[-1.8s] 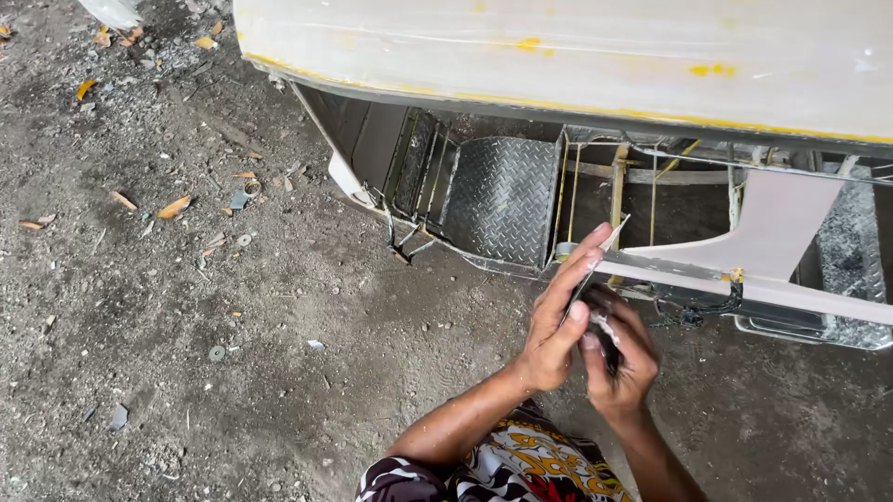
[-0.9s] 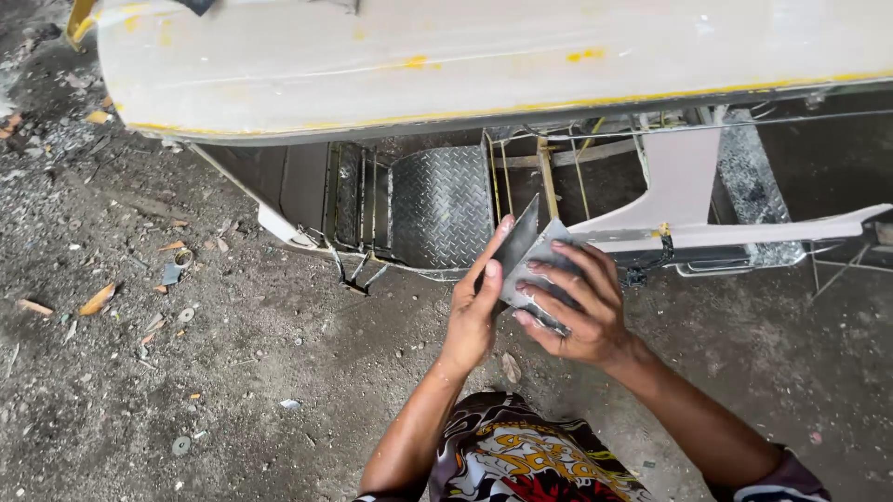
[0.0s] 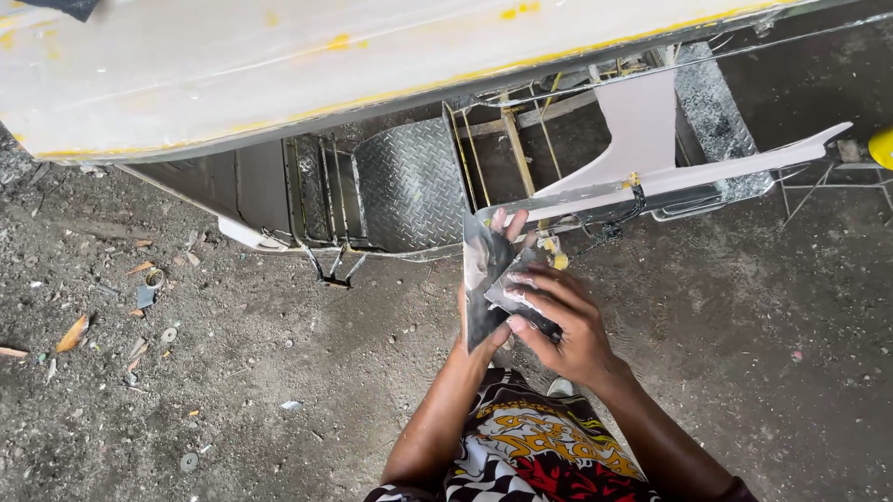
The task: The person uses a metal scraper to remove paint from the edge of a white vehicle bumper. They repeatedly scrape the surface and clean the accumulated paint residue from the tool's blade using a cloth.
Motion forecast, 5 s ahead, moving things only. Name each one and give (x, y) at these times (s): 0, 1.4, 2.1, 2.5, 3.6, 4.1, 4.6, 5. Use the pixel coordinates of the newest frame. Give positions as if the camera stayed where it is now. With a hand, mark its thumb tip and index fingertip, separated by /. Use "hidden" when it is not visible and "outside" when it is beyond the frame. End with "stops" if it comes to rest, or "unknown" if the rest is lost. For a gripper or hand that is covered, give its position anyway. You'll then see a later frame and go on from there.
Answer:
metal putty scraper blade: (483, 276) (461, 273) (507, 299) (477, 296) (494, 312) (469, 263) (489, 254) (479, 266)
metal putty scraper blade with dark grip: (525, 293) (560, 324) (547, 283) (550, 287) (524, 279) (572, 282) (488, 314) (530, 273)
left hand: (473, 243)/(492, 211) (436, 305)/(453, 215) (538, 356)/(510, 248) (442, 309)/(484, 249) (460, 293)/(492, 272) (468, 270)/(455, 242) (505, 282)/(483, 246) (486, 280)/(477, 252)
right hand: (514, 318)/(513, 292) (568, 348)/(570, 319) (537, 304)/(541, 275) (547, 307)/(547, 279) (542, 305)/(558, 275) (585, 296)/(589, 276) (509, 341)/(476, 315) (525, 292)/(523, 265)

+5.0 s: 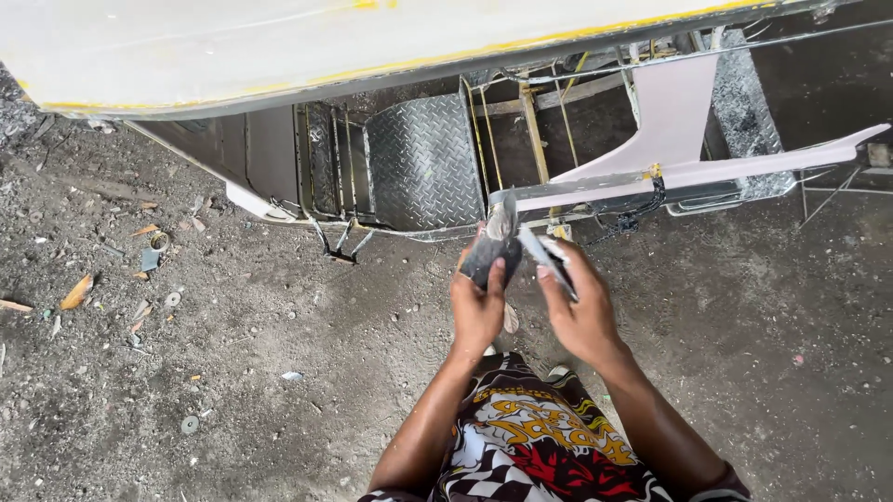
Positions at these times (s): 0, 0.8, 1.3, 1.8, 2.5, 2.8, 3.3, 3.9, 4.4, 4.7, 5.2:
metal putty scraper blade: (494, 248) (492, 263) (482, 259) (491, 254) (511, 318) (516, 334) (473, 268) (519, 301) (478, 276) (486, 304) (477, 257)
metal putty scraper blade with dark grip: (546, 259) (559, 258) (498, 329) (497, 329) (516, 276) (523, 288) (562, 286) (538, 273) (485, 342) (501, 305) (483, 303)
left hand: (500, 264)/(492, 235) (485, 267)/(484, 248) (419, 236)/(480, 205) (416, 258)/(483, 196) (506, 299)/(518, 232) (518, 324)/(522, 236) (468, 278)/(468, 225) (550, 361)/(520, 256) (427, 250)/(464, 222) (428, 267)/(499, 235) (411, 246)/(483, 213)
right hand: (539, 278)/(538, 251) (549, 271)/(554, 244) (511, 349)/(483, 336) (500, 348)/(482, 322) (525, 295)/(514, 276) (524, 313)/(539, 256) (564, 303)/(571, 289) (537, 294)/(537, 265) (498, 350)/(476, 329) (501, 315)/(497, 284) (502, 317)/(488, 275)

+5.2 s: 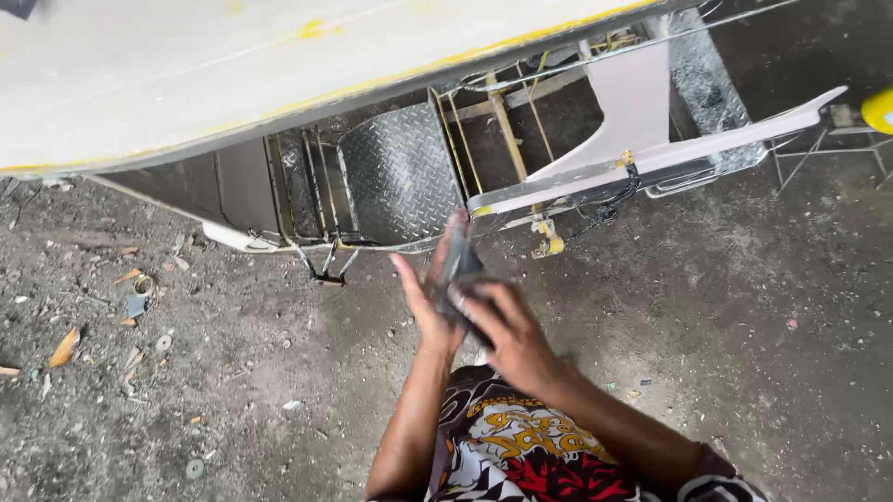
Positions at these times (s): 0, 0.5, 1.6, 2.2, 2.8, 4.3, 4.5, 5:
metal putty scraper blade: (456, 262) (455, 267) (488, 288) (482, 287) (478, 312) (488, 316) (479, 323) (487, 345)
metal putty scraper blade with dark grip: (467, 307) (470, 289) (484, 293) (567, 287) (524, 305) (502, 312) (492, 316) (490, 304)
left hand: (387, 258)/(458, 217) (404, 265)/(454, 222) (455, 291)/(492, 271) (482, 325)/(471, 227) (490, 317)/(488, 282) (436, 276)/(493, 251) (438, 281)/(486, 262) (484, 307)/(485, 274)
right hand: (489, 319)/(469, 279) (490, 310)/(473, 261) (485, 306)/(484, 279) (556, 310)/(565, 302) (523, 324)/(516, 304) (513, 341)/(503, 295) (499, 348)/(483, 304) (502, 336)/(499, 290)

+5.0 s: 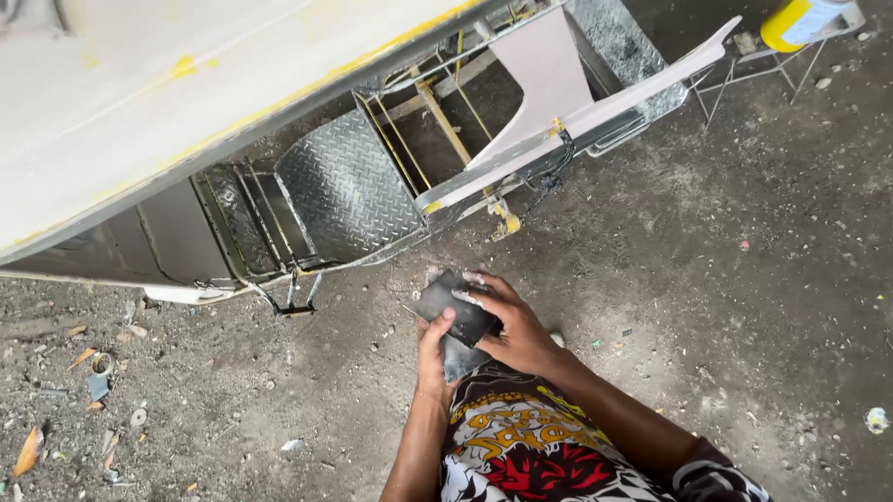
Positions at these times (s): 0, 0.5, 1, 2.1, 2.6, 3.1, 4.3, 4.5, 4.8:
metal putty scraper blade: (460, 349) (466, 332) (449, 336) (433, 352) (429, 349) (416, 328) (527, 302) (524, 261) (551, 309)
metal putty scraper blade with dark grip: (455, 307) (446, 299) (423, 311) (400, 323) (399, 324) (389, 305) (551, 298) (529, 319) (575, 305)
left hand: (449, 312)/(445, 278) (448, 298)/(448, 271) (419, 307)/(411, 282) (395, 318)/(394, 289) (393, 321)/(385, 300) (391, 309)/(364, 272) (547, 367)/(534, 260) (550, 330)/(524, 220) (579, 348)/(554, 263)
right hand: (474, 336)/(461, 292) (511, 395)/(490, 332) (600, 489)/(570, 485) unknown

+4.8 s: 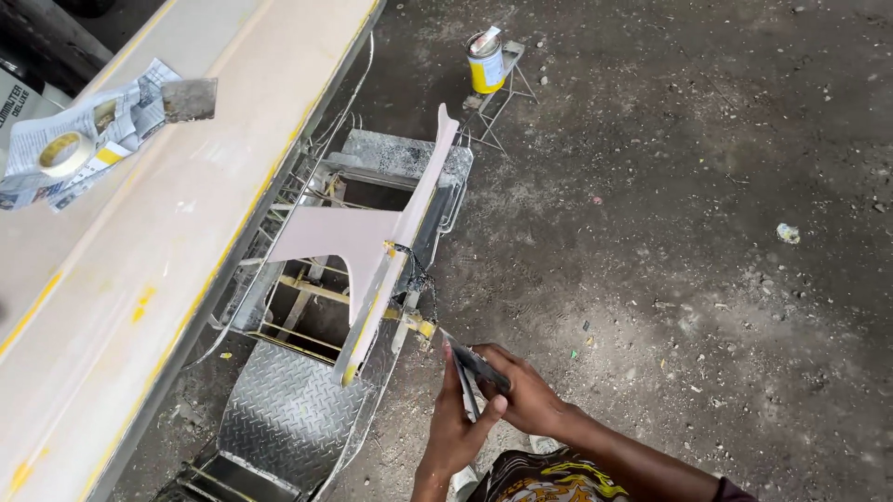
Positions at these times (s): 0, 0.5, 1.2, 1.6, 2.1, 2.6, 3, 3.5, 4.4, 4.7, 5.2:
metal putty scraper blade: (465, 386) (403, 354) (431, 373) (456, 372) (425, 369) (415, 356) (438, 372) (403, 355) (410, 362) (443, 370) (464, 383)
metal putty scraper blade with dark grip: (479, 367) (458, 376) (452, 389) (481, 354) (450, 412) (451, 420) (458, 367) (445, 419) (447, 409) (463, 344) (467, 396)
left hand: (503, 401)/(444, 346) (428, 350)/(392, 328) (382, 386)/(419, 318) (460, 374)/(440, 338) (371, 389)/(406, 324) (369, 385)/(389, 307) (410, 403)/(420, 317) (362, 390)/(367, 306) (394, 361)/(389, 327) (393, 396)/(424, 324) (439, 430)/(438, 335)
right hand: (482, 388)/(467, 353) (464, 399)/(453, 371) (470, 405)/(440, 366) (478, 375)/(471, 335) (472, 417)/(439, 398) (468, 437)/(444, 405) (463, 380)/(450, 351) (460, 433)/(440, 401) (447, 418)/(428, 397) (481, 371)/(454, 334) (481, 415)/(462, 389)

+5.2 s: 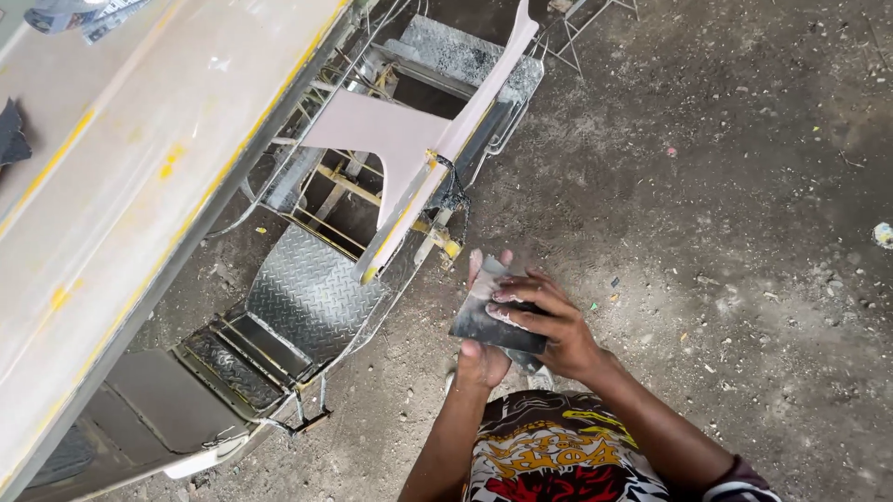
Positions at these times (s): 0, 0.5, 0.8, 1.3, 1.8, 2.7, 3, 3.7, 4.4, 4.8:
metal putty scraper blade: (500, 310) (464, 298) (482, 277) (514, 346) (492, 271) (493, 297) (490, 300) (492, 312) (467, 320) (462, 323)
metal putty scraper blade with dark grip: (495, 321) (570, 278) (549, 280) (547, 305) (554, 271) (548, 294) (545, 298) (546, 307) (549, 304) (531, 303)
left hand: (468, 350)/(479, 253) (441, 328)/(448, 246) (458, 290)/(460, 252) (497, 330)/(502, 300) (509, 275)/(505, 267) (513, 298)/(514, 292) (509, 306)/(512, 295) (512, 312)/(513, 307) (495, 319)/(485, 305) (458, 305)/(469, 312)
right hand: (503, 342)/(493, 313) (570, 306)/(578, 289) (560, 289)/(562, 259) (554, 303)/(553, 282) (536, 289)/(544, 257) (546, 299)/(540, 278) (542, 312)/(536, 291) (542, 312)/(537, 297) (537, 314)/(539, 286) (522, 316)/(519, 290)

